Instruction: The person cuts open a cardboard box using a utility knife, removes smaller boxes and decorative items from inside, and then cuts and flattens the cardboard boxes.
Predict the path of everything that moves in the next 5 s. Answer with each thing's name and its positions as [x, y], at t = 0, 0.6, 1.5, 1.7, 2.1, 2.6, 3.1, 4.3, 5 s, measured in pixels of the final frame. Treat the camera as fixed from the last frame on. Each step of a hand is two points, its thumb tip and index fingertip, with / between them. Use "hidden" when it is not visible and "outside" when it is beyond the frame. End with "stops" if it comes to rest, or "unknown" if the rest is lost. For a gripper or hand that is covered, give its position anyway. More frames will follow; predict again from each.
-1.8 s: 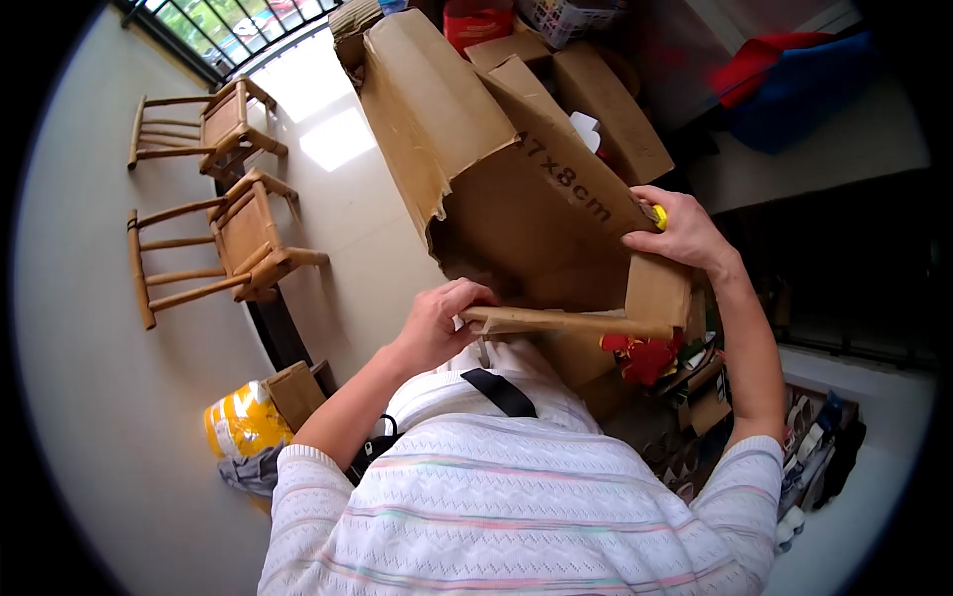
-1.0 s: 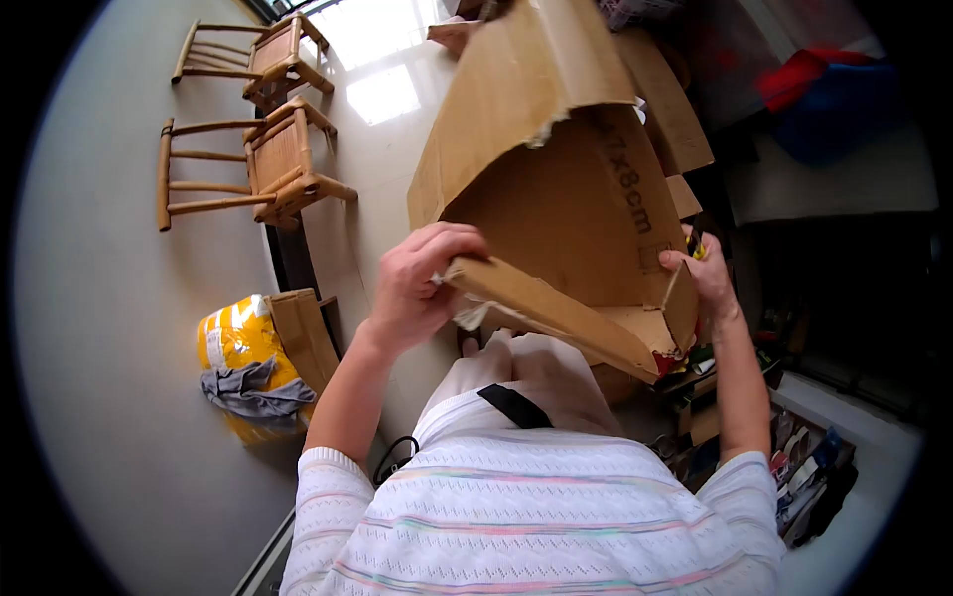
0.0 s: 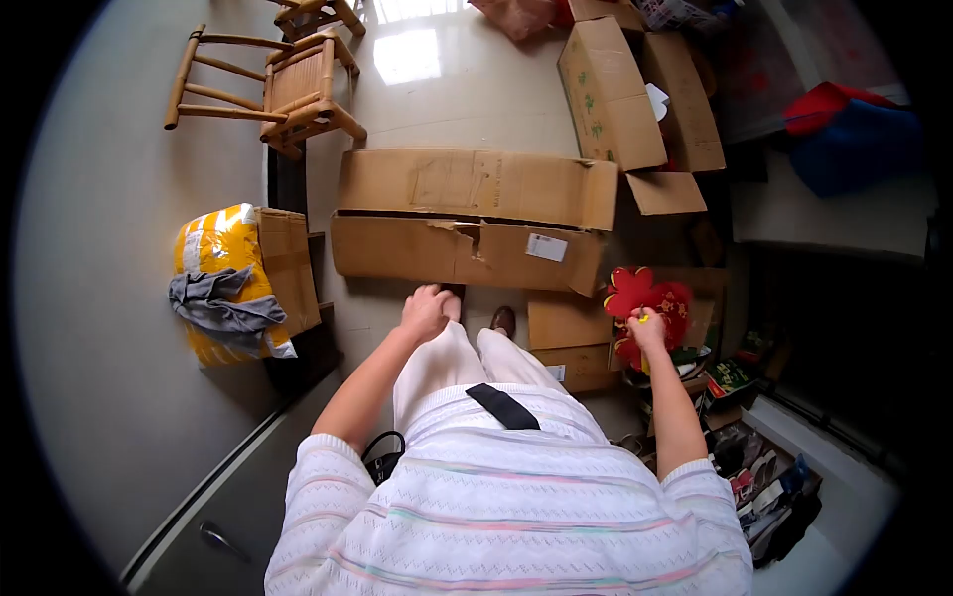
yellow utility knife: [642, 317] [595, 368] [542, 328] [543, 320] [553, 288] [596, 247] [563, 217] [565, 204] [575, 170]
left hand: [444, 318]/[449, 297] [421, 397]/[419, 382] [394, 348]/[397, 335] [394, 347]/[397, 335] [385, 318]/[387, 308] [415, 247]/[417, 244] [386, 245]/[389, 242] [367, 253]/[369, 252] [368, 248]/[370, 249]
right hand: [629, 319]/[631, 313] [581, 379]/[586, 366] [524, 336]/[532, 331] [524, 325]/[533, 323] [537, 297]/[545, 292] [584, 255]/[589, 253] [546, 222]/[552, 225] [547, 208]/[552, 208] [549, 171]/[554, 170]

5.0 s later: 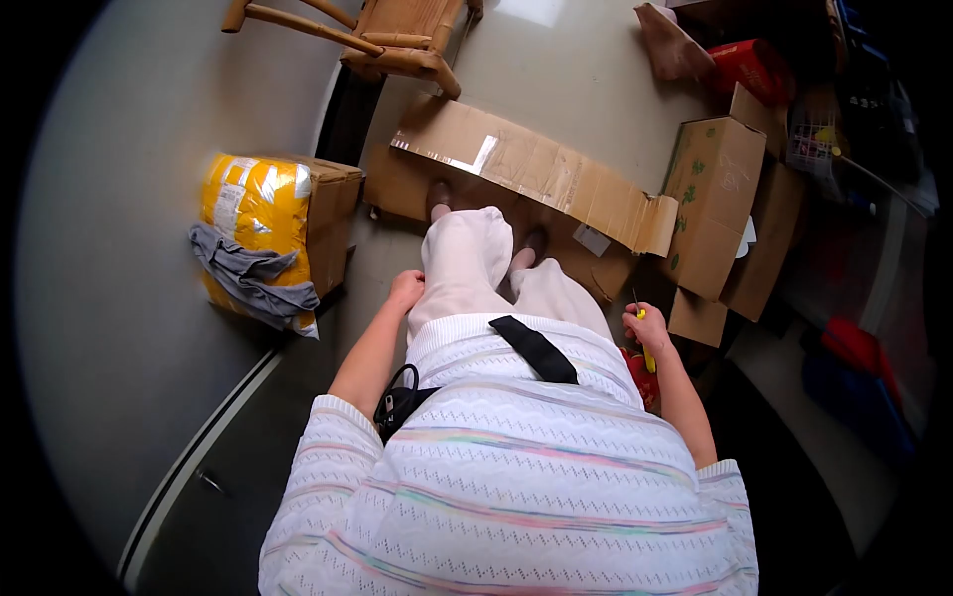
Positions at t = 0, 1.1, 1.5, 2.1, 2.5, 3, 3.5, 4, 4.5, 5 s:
long brown cardboard box: [514, 194] [514, 194] [514, 194] [514, 194] [514, 194] [514, 194] [514, 194] [514, 194] [498, 174] [499, 181]
yellow utility knife: [643, 328] [644, 285] [550, 226] [563, 285] [537, 289] [535, 275] [472, 228] [472, 215] [479, 203] [480, 197]
left hand: [427, 284]/[428, 280] [402, 282]/[404, 278] [369, 255]/[372, 252] [421, 260]/[419, 250] [438, 285]/[432, 255] [441, 264]/[433, 258] [444, 254]/[437, 247] [437, 167]/[431, 173] [435, 90]/[438, 85] [407, 146]/[407, 134]
right hand: [624, 316]/[628, 311] [622, 280]/[626, 278] [525, 225]/[529, 219] [557, 293]/[551, 283] [514, 288]/[516, 278] [518, 278]/[518, 270] [459, 212]/[460, 211] [470, 193]/[466, 195] [484, 179]/[479, 179] [485, 177]/[481, 176]

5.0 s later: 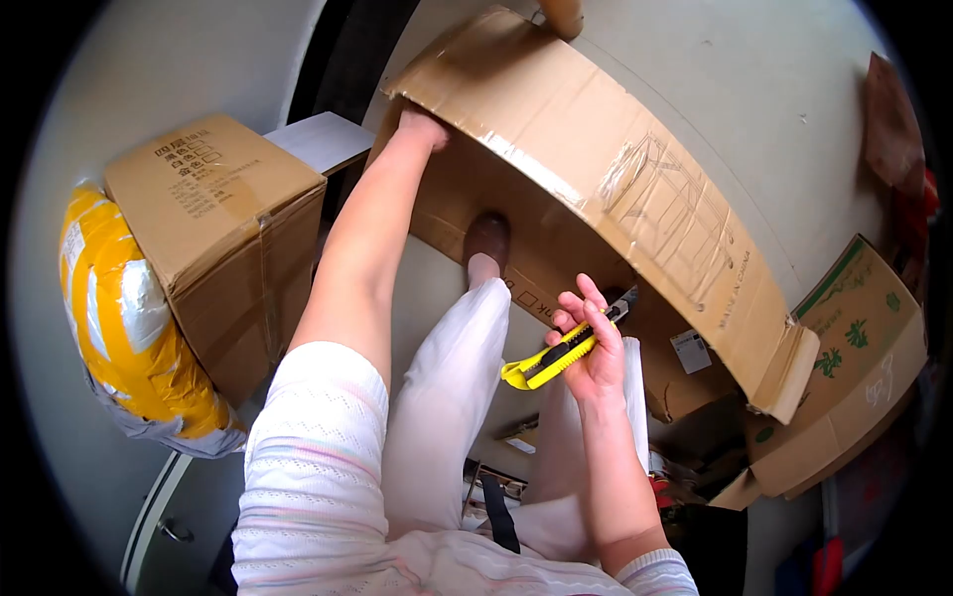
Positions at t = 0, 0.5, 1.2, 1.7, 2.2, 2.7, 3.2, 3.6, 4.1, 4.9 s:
long brown cardboard box: [603, 223] [576, 201] [558, 203] [523, 199] [524, 204] [570, 202] [625, 214] [633, 234] stops
yellow utility knife: [563, 349] [567, 342] [556, 349] [529, 350] [524, 348] [536, 336] [561, 355] [553, 354] [523, 390] outside
left hand: [442, 120]/[449, 91] [426, 90]/[419, 68] [427, 158]/[425, 126] [425, 170]/[399, 146] [400, 171]/[395, 154] [400, 144]/[397, 127] [573, 211]/[613, 160] [578, 188]/[612, 144] [432, 422]/[436, 405] [382, 487]/[396, 451]
right hand: [592, 304]/[583, 280] [595, 302]/[581, 277] [582, 308]/[572, 287] [552, 306]/[541, 287] [544, 303]/[538, 293] [543, 302]/[531, 287] [560, 322]/[546, 307] [560, 312]/[550, 297] [539, 345]/[531, 330] outside

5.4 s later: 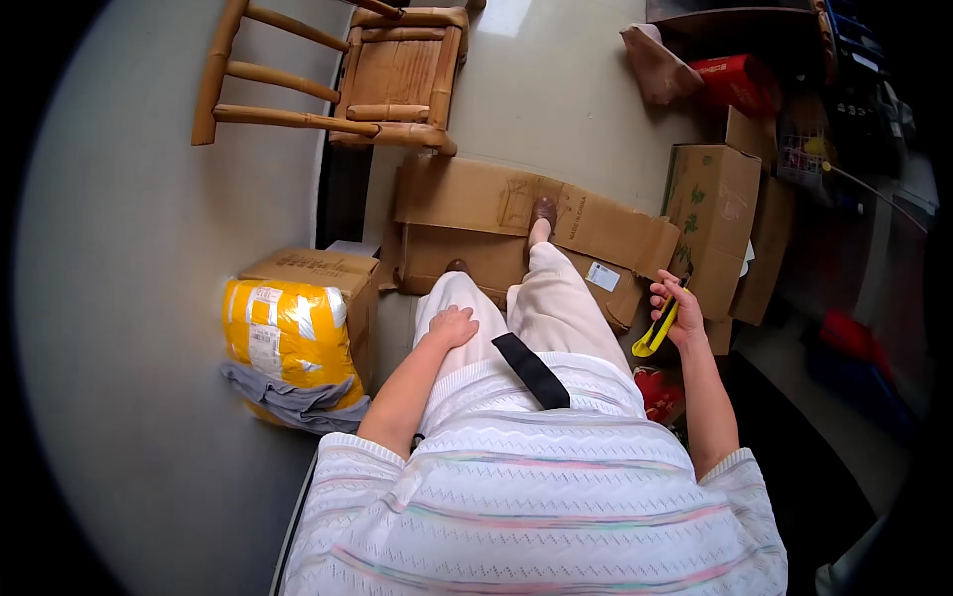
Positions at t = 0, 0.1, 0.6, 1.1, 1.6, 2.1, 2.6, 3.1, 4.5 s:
yellow utility knife: [661, 320] [668, 319] [715, 258] [704, 218] [706, 197] [691, 180] [703, 188] [703, 190] [690, 326]
left hand: [474, 323]/[470, 317] [476, 327]/[471, 322] [491, 267]/[483, 258] [465, 230]/[458, 225] [464, 251]/[462, 251] [443, 240]/[440, 234] [439, 252]/[437, 246] [460, 285]/[463, 282] [467, 238]/[468, 234]
right hand: [670, 279]/[663, 272] [673, 279]/[667, 271] [713, 217]/[706, 213] [699, 175]/[692, 173] [694, 158]/[688, 155] [672, 144]/[666, 139] [690, 149]/[686, 145] [686, 155]/[680, 150] [688, 290]/[685, 286]

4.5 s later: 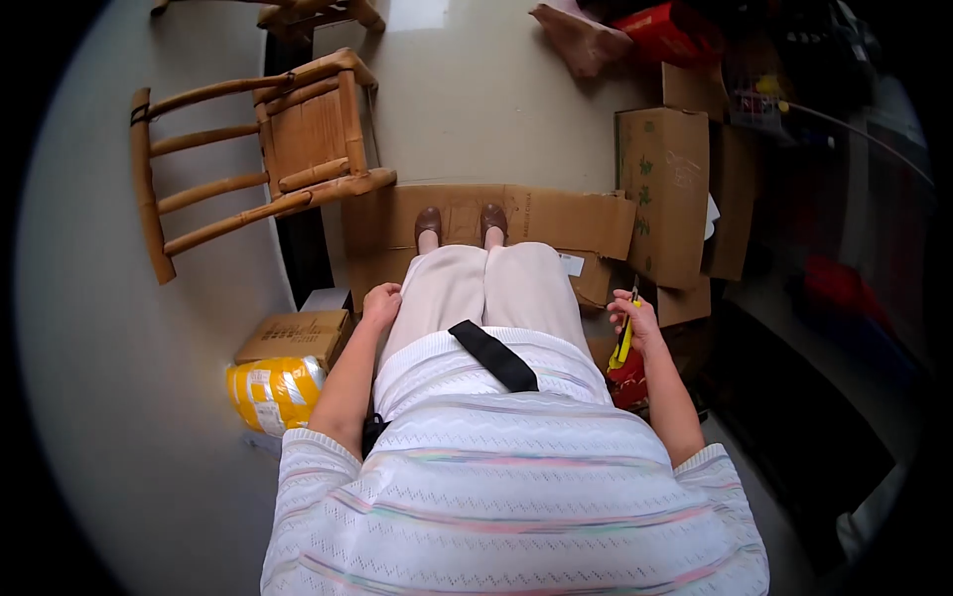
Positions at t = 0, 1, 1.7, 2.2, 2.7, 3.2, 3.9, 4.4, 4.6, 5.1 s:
yellow utility knife: [625, 334] [681, 372] [690, 339] [739, 293] [727, 281] [706, 313] [644, 333] [592, 343] [582, 344] [583, 358]
left hand: [397, 296]/[400, 288] [549, 258]/[548, 252] [500, 261]/[496, 256] [574, 244]/[567, 240] [555, 250]/[550, 247] [516, 287]/[512, 285] [505, 342]/[503, 337] [493, 327]/[492, 320] [484, 327]/[481, 315] [485, 334]/[479, 322]
right hand: [618, 299]/[617, 292] [686, 344]/[684, 339] [690, 311]/[687, 306] [735, 266]/[731, 262] [722, 255]/[717, 251] [698, 288]/[694, 283] [641, 337]/[638, 328] [586, 350]/[585, 343] [573, 350]/[573, 344] [575, 362]/[577, 355]

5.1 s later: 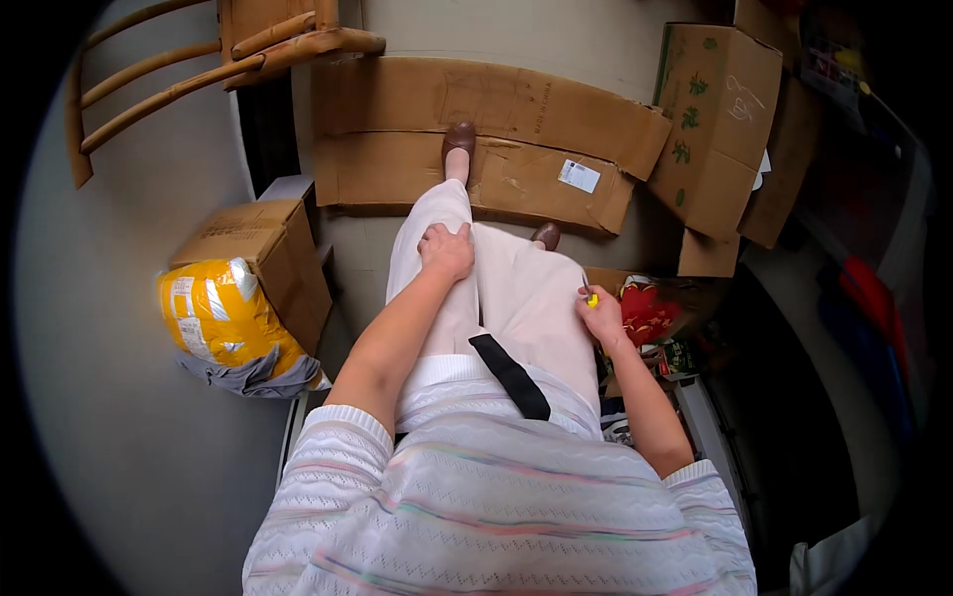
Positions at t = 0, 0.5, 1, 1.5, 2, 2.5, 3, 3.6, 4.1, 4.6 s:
long brown cardboard box: [484, 137] [484, 137] [484, 137] [484, 137] [484, 137] [492, 138] [502, 147] [489, 172] [482, 155] [461, 149]
yellow utility knife: [591, 298] [576, 343] [590, 280] [580, 253] [575, 248] [573, 243] [573, 265] [558, 284] [539, 308] [519, 300]
left hand: [466, 243]/[460, 226] [523, 231]/[524, 220] [554, 227]/[558, 214] [568, 228]/[573, 215] [569, 225]/[581, 213] [574, 232]/[587, 218] [565, 236]/[573, 224] [573, 242]/[551, 203] [556, 264]/[536, 213] [533, 256]/[506, 211]
right hand: [579, 301]/[583, 292] [562, 332]/[569, 332] [586, 258]/[587, 259] [594, 233]/[591, 236] [587, 237]/[591, 234] [584, 236]/[585, 235] [584, 263]/[586, 257] [522, 316]/[527, 295] [526, 315]/[517, 296] [521, 305]/[515, 273]

